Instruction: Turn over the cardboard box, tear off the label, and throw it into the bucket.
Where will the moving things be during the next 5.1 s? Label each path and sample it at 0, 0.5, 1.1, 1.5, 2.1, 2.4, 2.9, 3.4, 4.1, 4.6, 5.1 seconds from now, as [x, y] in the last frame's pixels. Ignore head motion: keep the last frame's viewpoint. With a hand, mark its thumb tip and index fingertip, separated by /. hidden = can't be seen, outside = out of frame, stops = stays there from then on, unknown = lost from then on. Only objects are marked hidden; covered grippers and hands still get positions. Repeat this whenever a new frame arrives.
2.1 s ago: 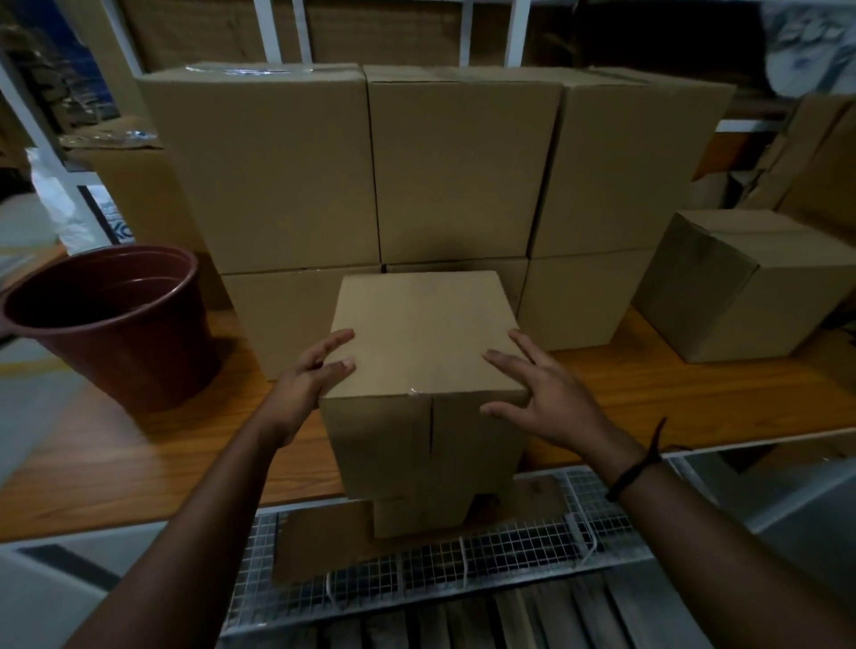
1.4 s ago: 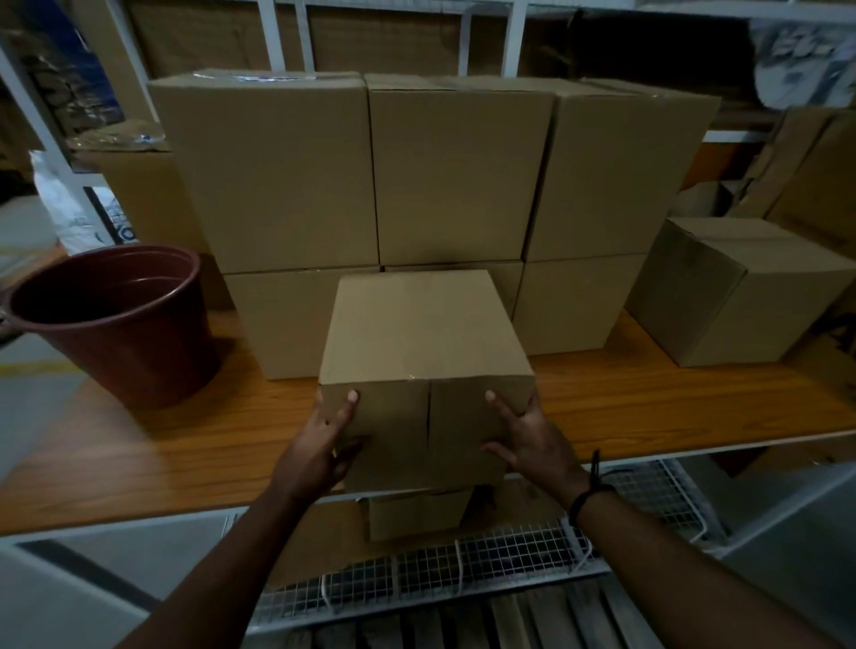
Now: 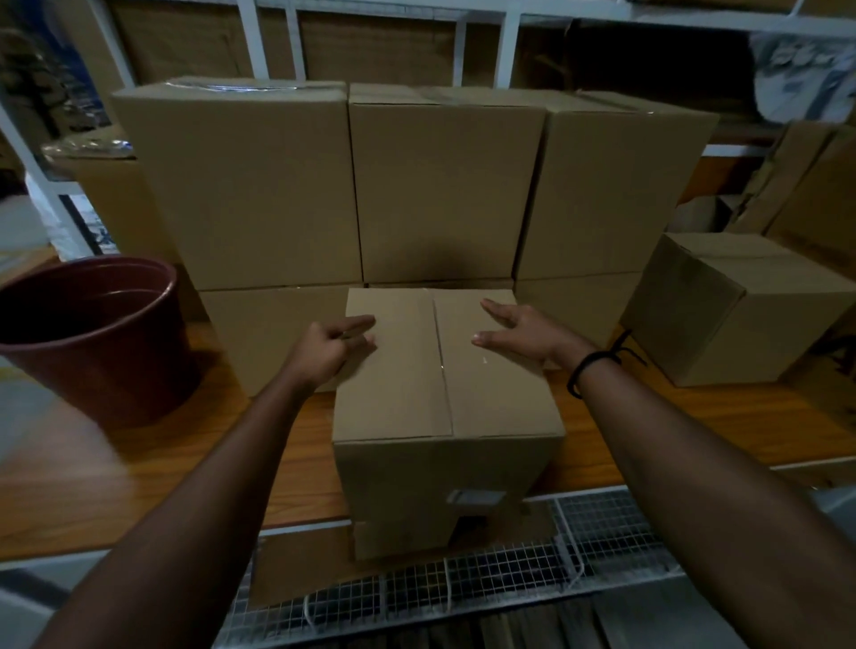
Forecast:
brown cardboard box: [445, 408] [436, 403] [430, 405] [433, 403] [451, 415] [447, 392] [422, 419] stops
white barcode label with blue back: [476, 496] [476, 496] [476, 496] [476, 496] [476, 496] [476, 496] [476, 496] [461, 375] stops
left hand: [370, 335]/[375, 316] [351, 327]/[363, 322] [342, 369]/[349, 342] [377, 517]/[365, 443] [385, 446]/[363, 359] [382, 389]/[356, 311] [376, 364]/[353, 323] [379, 374]/[354, 327] stops
right hand: [472, 336]/[484, 299] [487, 342]/[484, 316] [496, 434]/[503, 367] [492, 489]/[503, 426] [504, 438]/[540, 342] [507, 405]/[524, 306] [464, 363]/[478, 312] [462, 367]/[439, 351] [466, 377]/[440, 358] [467, 378]/[435, 357] [467, 379]/[432, 358]

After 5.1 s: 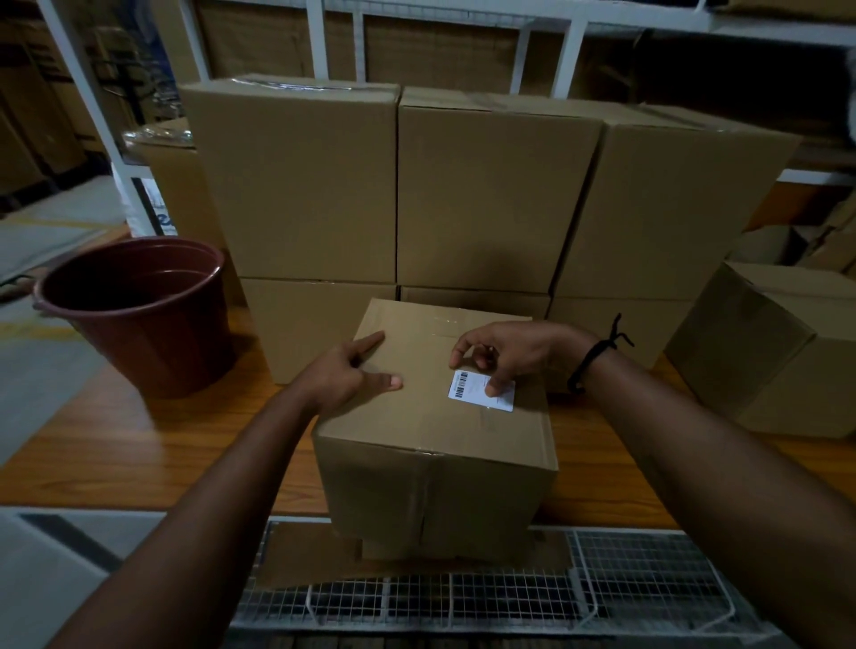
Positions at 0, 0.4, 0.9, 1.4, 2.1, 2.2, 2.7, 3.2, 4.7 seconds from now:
white barcode label with blue back: [481, 389] [481, 390] [482, 390] [487, 357] [427, 360] [408, 353] [347, 304] [230, 296] hidden
left hand: [398, 375]/[380, 326] [398, 375]/[381, 327] [398, 374]/[380, 326] [399, 373]/[382, 326] [404, 360]/[392, 331] [382, 357]/[371, 326] [317, 314]/[317, 304] [194, 305]/[192, 295] [337, 394]/[363, 354]
right hand: [489, 393]/[456, 367] [490, 394]/[458, 366] [489, 392]/[458, 365] [498, 362]/[490, 332] [422, 362]/[444, 329] [417, 347]/[429, 329] [361, 306]/[344, 292] [243, 301]/[246, 288] [414, 328]/[427, 312]

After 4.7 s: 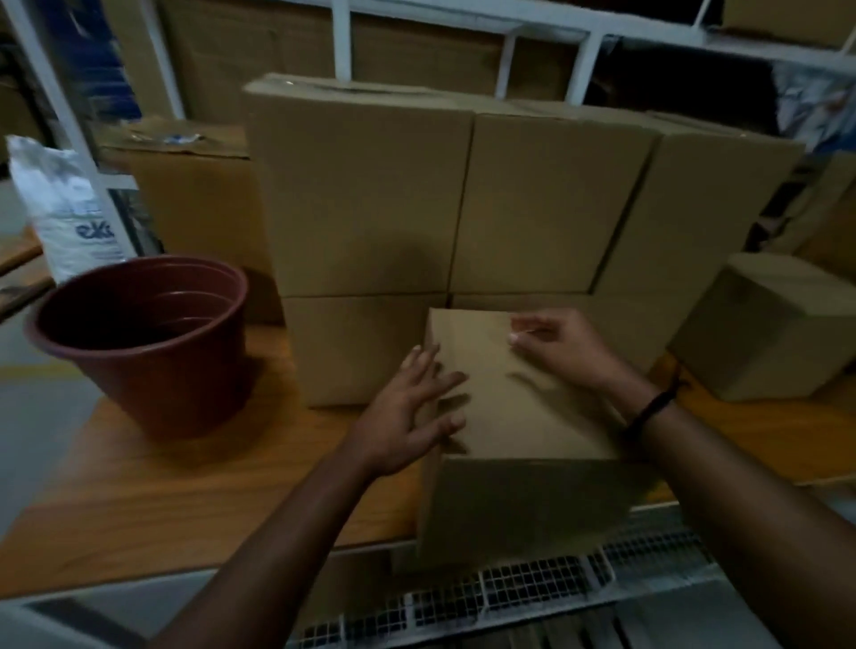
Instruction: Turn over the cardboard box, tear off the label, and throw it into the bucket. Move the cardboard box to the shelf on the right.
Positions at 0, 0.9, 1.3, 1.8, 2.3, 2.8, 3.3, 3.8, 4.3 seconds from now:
brown cardboard box: [528, 435] [537, 432] [537, 435] [540, 437] [536, 438] [556, 455] [588, 445] [545, 457] [554, 459]
left hand: [460, 415]/[464, 369] [503, 448]/[470, 398] [501, 447]/[468, 399] [498, 447]/[465, 396] [496, 518]/[422, 427] [504, 506]/[494, 427] [527, 457]/[507, 379] [473, 379]/[471, 354] [500, 414]/[480, 359]
right hand: [508, 338]/[508, 320] [562, 443]/[519, 392] [547, 429]/[516, 390] [586, 418]/[552, 383] [624, 476]/[629, 421] [649, 443]/[670, 363] [656, 430]/[665, 371] [593, 381]/[589, 352] [608, 398]/[608, 364]

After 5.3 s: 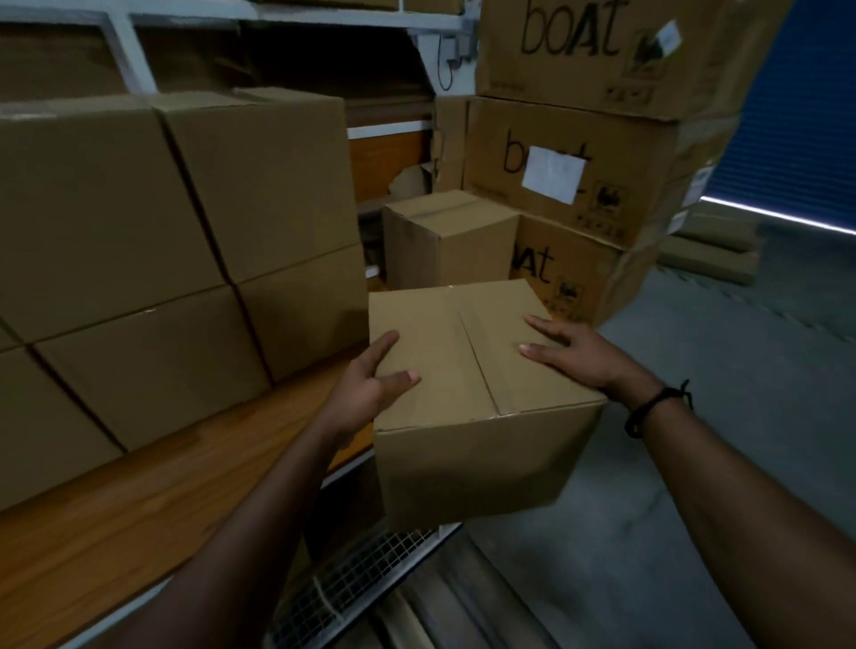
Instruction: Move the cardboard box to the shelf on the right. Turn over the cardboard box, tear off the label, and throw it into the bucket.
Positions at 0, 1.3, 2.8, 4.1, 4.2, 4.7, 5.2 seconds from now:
brown cardboard box: [475, 399] [504, 312] [508, 302] stops
brown cardboard box: [274, 185] [274, 185] [274, 185] [291, 172] [291, 173] [309, 169] [347, 192]
left hand: [416, 370]/[396, 329] [515, 256]/[478, 245] [353, 241]/[315, 228] [264, 147]/[190, 86] [264, 145]/[188, 81] [276, 150]/[219, 95] [313, 181]/[247, 117]
right hand: [517, 346]/[522, 314] [546, 234]/[537, 229] [410, 232]/[399, 184] [320, 138]/[333, 58] [320, 132]/[330, 60] [343, 132]/[346, 88] [396, 157]/[402, 96]

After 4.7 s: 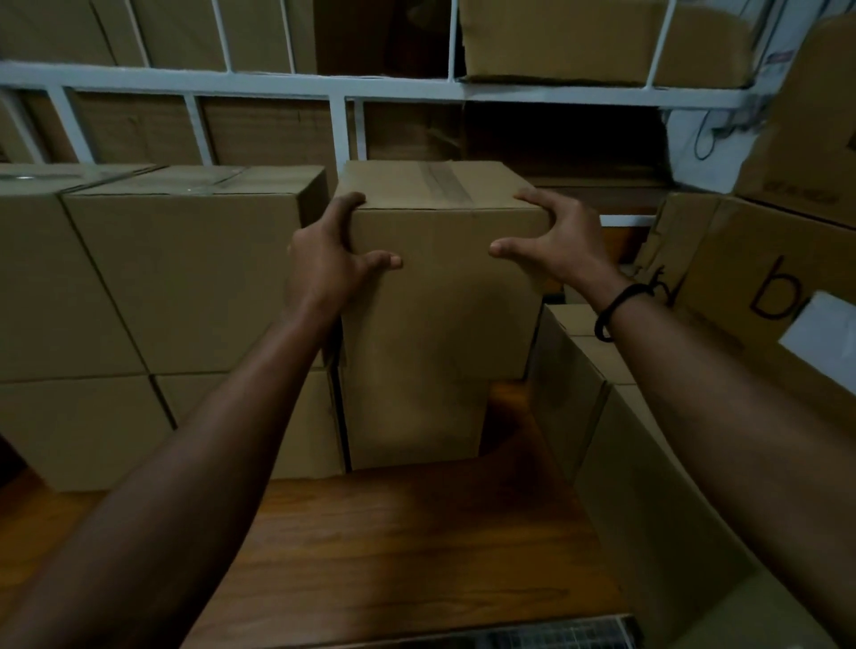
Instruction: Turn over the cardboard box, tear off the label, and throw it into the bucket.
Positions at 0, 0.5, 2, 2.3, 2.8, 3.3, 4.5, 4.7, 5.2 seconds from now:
brown cardboard box: [444, 274] [460, 317] [171, 512] [175, 509] [163, 512] [170, 512] [195, 512] [203, 507] [174, 520]
left hand: [399, 256]/[358, 189] [382, 337]/[326, 241] outside outside outside outside outside outside outside
right hand: [494, 244]/[520, 189] [531, 320]/[576, 228] outside/[106, 552] [58, 636]/[117, 537] outside/[101, 589] outside/[103, 572] [130, 474]/[168, 431] [148, 459]/[181, 430] [63, 566]/[141, 504]

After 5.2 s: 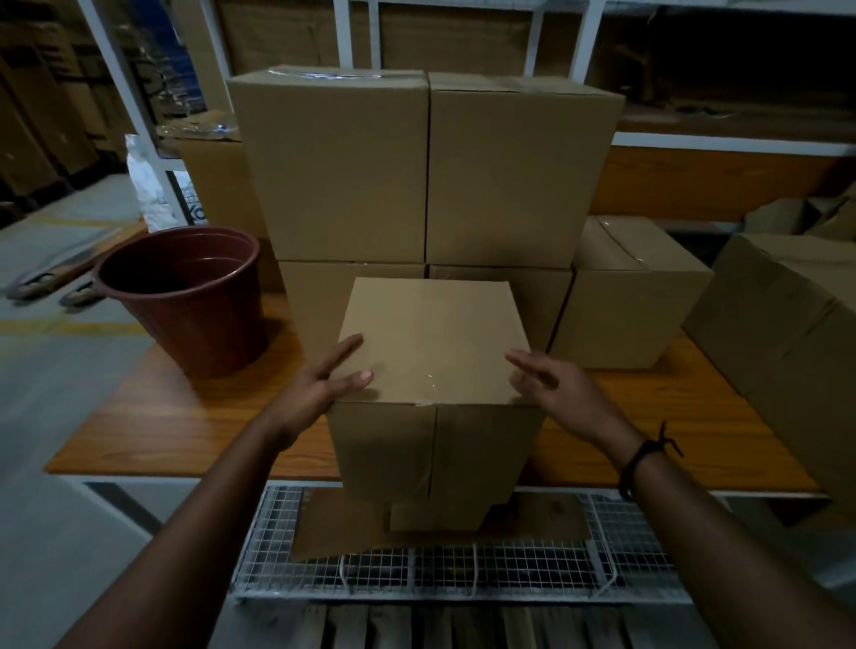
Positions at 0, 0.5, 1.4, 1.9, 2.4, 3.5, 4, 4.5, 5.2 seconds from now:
brown cardboard box: [436, 385] [428, 383] [427, 370] [397, 362] [386, 362] [404, 383] [403, 381] [392, 361] [357, 367]
left hand: [372, 370]/[360, 330] [367, 370]/[349, 329] [357, 407]/[345, 357] [359, 400]/[350, 333] [360, 390]/[335, 303] [362, 417]/[337, 356] [402, 408]/[400, 340] [367, 397]/[359, 338] [343, 376]/[328, 321]
right hand: [511, 376]/[507, 350] [485, 411]/[502, 353] [474, 371]/[481, 313] [447, 419]/[463, 332] [462, 369]/[462, 340] [469, 394]/[481, 341] [464, 436]/[514, 361] [460, 394]/[484, 321] [428, 430]/[456, 355]

